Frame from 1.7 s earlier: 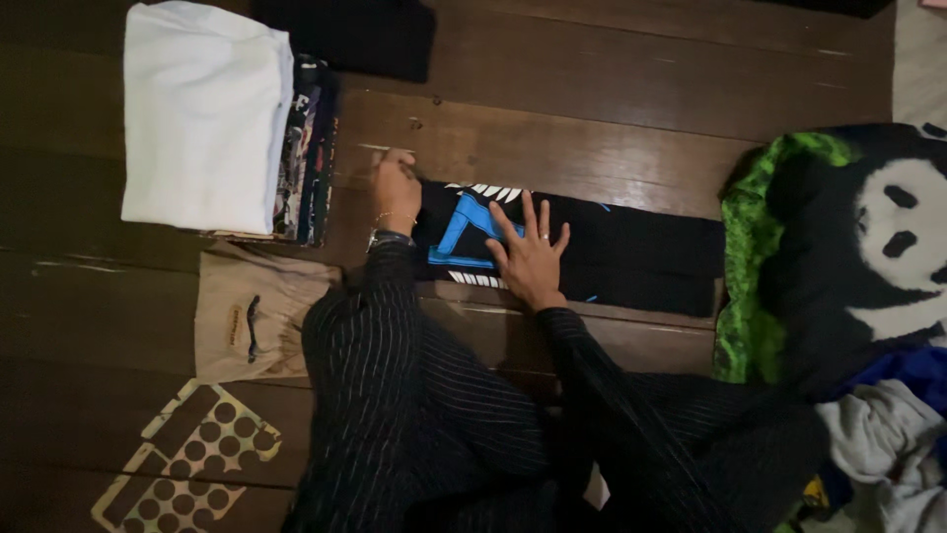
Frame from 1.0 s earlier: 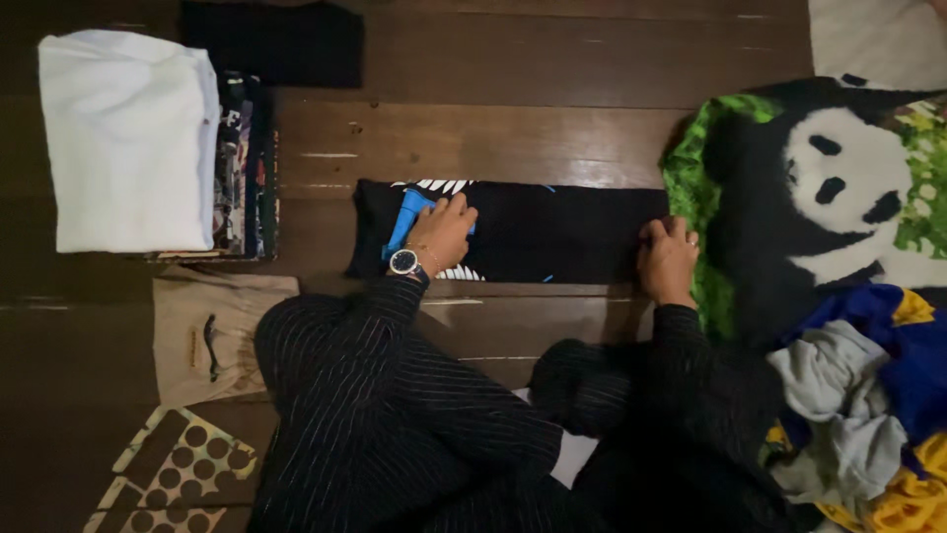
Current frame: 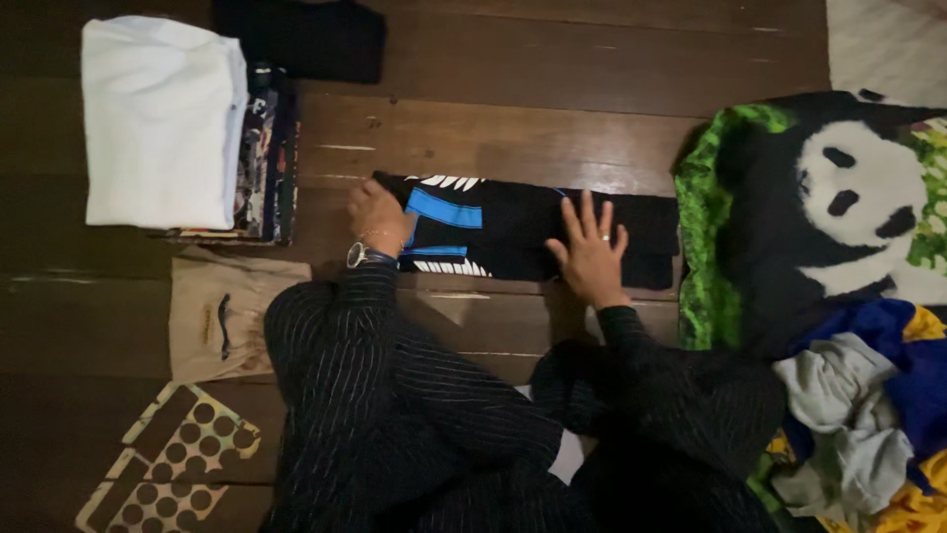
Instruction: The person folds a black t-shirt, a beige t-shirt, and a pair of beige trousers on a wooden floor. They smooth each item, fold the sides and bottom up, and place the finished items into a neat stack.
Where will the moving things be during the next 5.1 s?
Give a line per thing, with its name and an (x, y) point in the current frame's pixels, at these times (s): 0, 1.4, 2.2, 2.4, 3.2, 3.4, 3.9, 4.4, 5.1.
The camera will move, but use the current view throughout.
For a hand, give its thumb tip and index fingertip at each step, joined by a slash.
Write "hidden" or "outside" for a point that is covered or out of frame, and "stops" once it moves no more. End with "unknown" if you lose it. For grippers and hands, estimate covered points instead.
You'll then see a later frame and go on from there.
black t-shirt with white wings print: (525, 232) (533, 228) (548, 233) stops
left hand: (411, 214)/(366, 182) (497, 204)/(465, 166) (473, 224)/(463, 204) (468, 235)/(461, 208) (480, 177)/(488, 153) (489, 173)/(492, 165) (493, 179)/(493, 173) (497, 278)/(520, 200) (496, 231)/(468, 215)
right hand: (550, 241)/(569, 201) (597, 210)/(553, 203) (595, 241)/(593, 226) (603, 244)/(601, 233) (583, 224)/(596, 196) (576, 228)/(593, 198) (577, 229)/(592, 201) (577, 227)/(593, 199) (601, 255)/(629, 262)

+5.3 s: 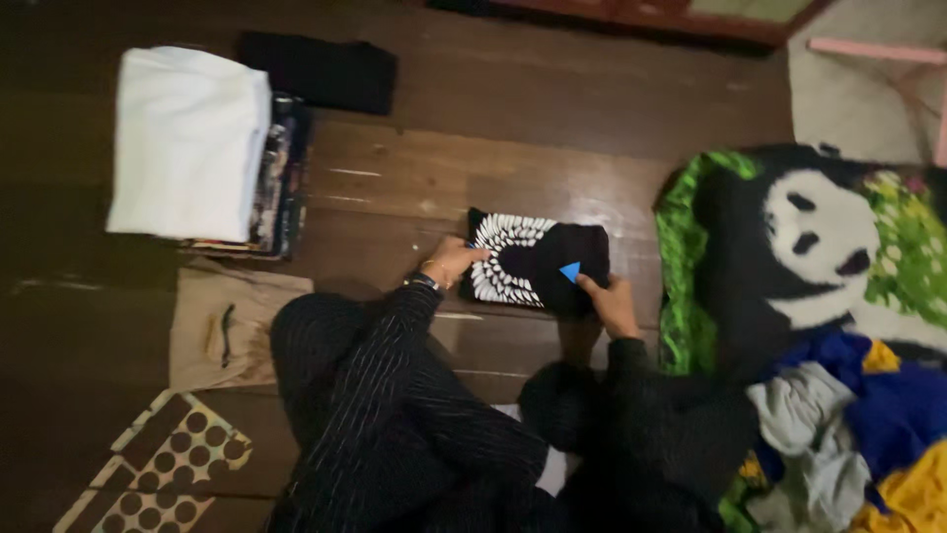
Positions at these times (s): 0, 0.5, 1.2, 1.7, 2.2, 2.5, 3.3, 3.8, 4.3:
black t-shirt with white wings print: (537, 262) (342, 165) (188, 183) (194, 181) (179, 186) (193, 128) stops
beige t-shirt with Greek key pattern: hidden hidden hidden hidden hidden hidden outside (945, 417) outside
left hand: (485, 253)/(475, 254) (288, 242)/(289, 219) (163, 260)/(140, 245) (170, 254)/(144, 241) (157, 275)/(126, 282) (267, 235)/(197, 229) (789, 329)/(807, 294) (829, 399)/(852, 377) (936, 437)/outside
right hand: (581, 275)/(593, 279) (445, 120)/(404, 103) (217, 104)/(205, 102) (224, 103)/(215, 102) (310, 79)/(317, 76) (481, 111)/(457, 108) outside (854, 406)/(871, 404) outside

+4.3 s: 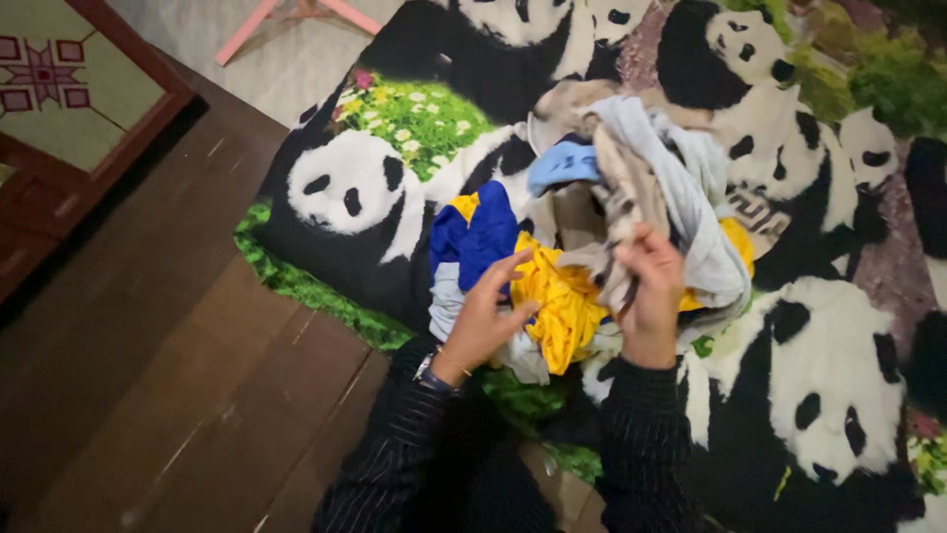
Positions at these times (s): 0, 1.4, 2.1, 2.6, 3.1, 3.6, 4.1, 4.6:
beige t-shirt with Greek key pattern: (629, 207) (494, 267) (236, 448) (263, 433) (259, 436) (254, 443) (251, 469) (258, 455)
left hand: (536, 303)/(529, 250) (401, 258)/(419, 235) outside outside (264, 511)/(263, 499) (264, 505)/(255, 495) (251, 512)/(223, 506) outside/(223, 523)
right hand: (622, 252)/(625, 237) (598, 315)/(604, 264) (391, 347)/(367, 326) (341, 401)/(322, 392) (329, 460)/(317, 439) (315, 446)/(313, 443) (302, 471)/(265, 461) (344, 420)/(322, 414)

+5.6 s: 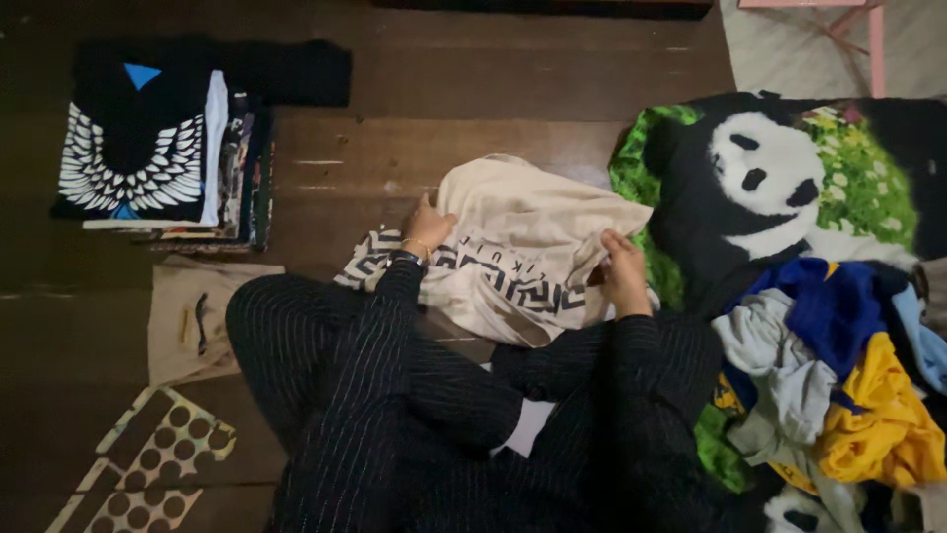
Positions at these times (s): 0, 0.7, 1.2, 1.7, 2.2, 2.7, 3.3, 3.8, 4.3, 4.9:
beige t-shirt with Greek key pattern: (521, 249) (511, 255) (516, 250) (505, 250) (507, 257) (517, 253) (535, 264) (523, 214) (510, 35) (484, 164)
left hand: (457, 212)/(430, 192) (432, 236)/(415, 225) (451, 191)/(458, 169) (409, 171)/(420, 171) (366, 201)/(357, 190) (431, 179)/(429, 170) (442, 263)/(444, 254) (384, 190)/(376, 184) (275, 6)/outside (377, 253)/(378, 250)
right hand: (603, 238)/(604, 232) (581, 251)/(605, 242) (593, 230)/(612, 234) (614, 232)/(614, 232) (664, 239)/(667, 225) (634, 215)/(659, 171) (662, 206)/(661, 194) (711, 182)/(703, 175) (759, 44)/(768, 45) (631, 251)/(632, 245)

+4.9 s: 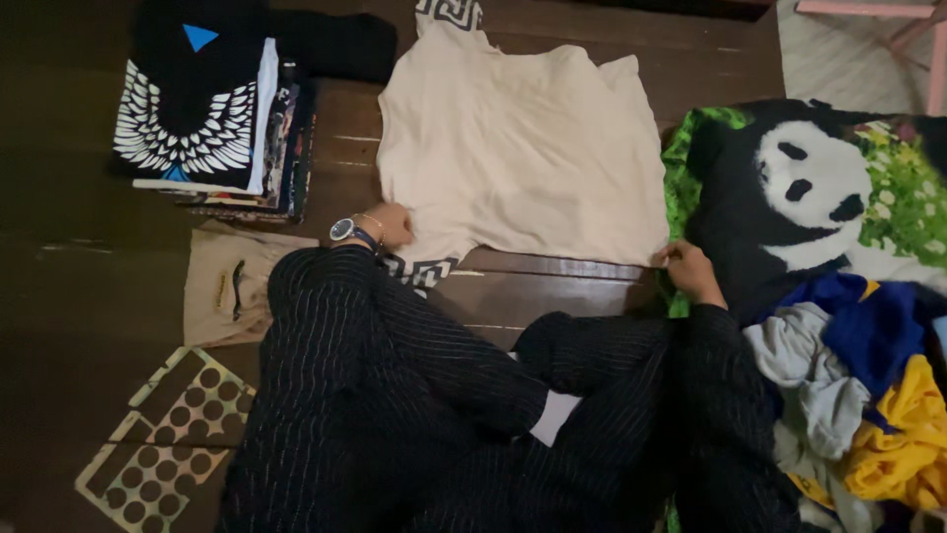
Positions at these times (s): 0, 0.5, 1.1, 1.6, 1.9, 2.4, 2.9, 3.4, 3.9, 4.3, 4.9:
left hand: (402, 236)/(403, 232) (376, 173)/(372, 167) (352, 170)/(347, 145) (406, 202)/(404, 205) (395, 226)/(404, 222) (390, 232)/(393, 231) (401, 243)/(405, 240) (387, 232)/(392, 230) (379, 145)/(382, 158) (380, 202)/(369, 193) (381, 203)/(376, 186)
right hand: (662, 261)/(663, 255) (611, 253)/(628, 225) (603, 250)/(601, 247) (591, 257)/(595, 242) (586, 258)/(588, 244) (593, 260)/(589, 256) (584, 256)/(581, 245) (591, 253)/(585, 249) (596, 200)/(596, 193) (595, 206)/(603, 194) (623, 231)/(626, 214)

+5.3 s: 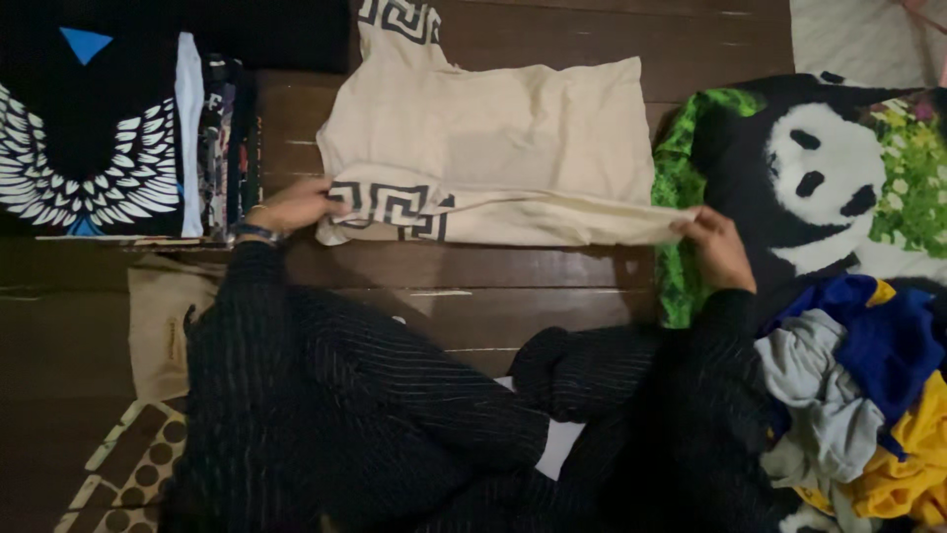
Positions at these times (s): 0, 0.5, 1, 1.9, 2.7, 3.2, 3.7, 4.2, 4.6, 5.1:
beige t-shirt with Greek key pattern: (491, 151) (484, 146) (500, 172) (505, 180) (503, 179) (501, 183) (503, 177) (500, 175) (502, 170) (499, 163)
left hand: (347, 207)/(353, 199) (337, 219)/(337, 210) (347, 214)/(344, 211) (348, 241)/(344, 236) (344, 250)/(342, 261) (336, 240)/(338, 254) (339, 234)/(344, 224) (357, 225)/(346, 217) (365, 204)/(359, 196) (338, 190)/(334, 184)
right hand: (678, 223)/(675, 221) (637, 189)/(638, 191) (653, 224)/(668, 221) (462, 121)/(465, 108) (442, 142)/(443, 126) (451, 153)/(460, 136) (427, 253)/(426, 249) (475, 203)/(466, 192) (462, 199)/(466, 190) (478, 190)/(480, 179)

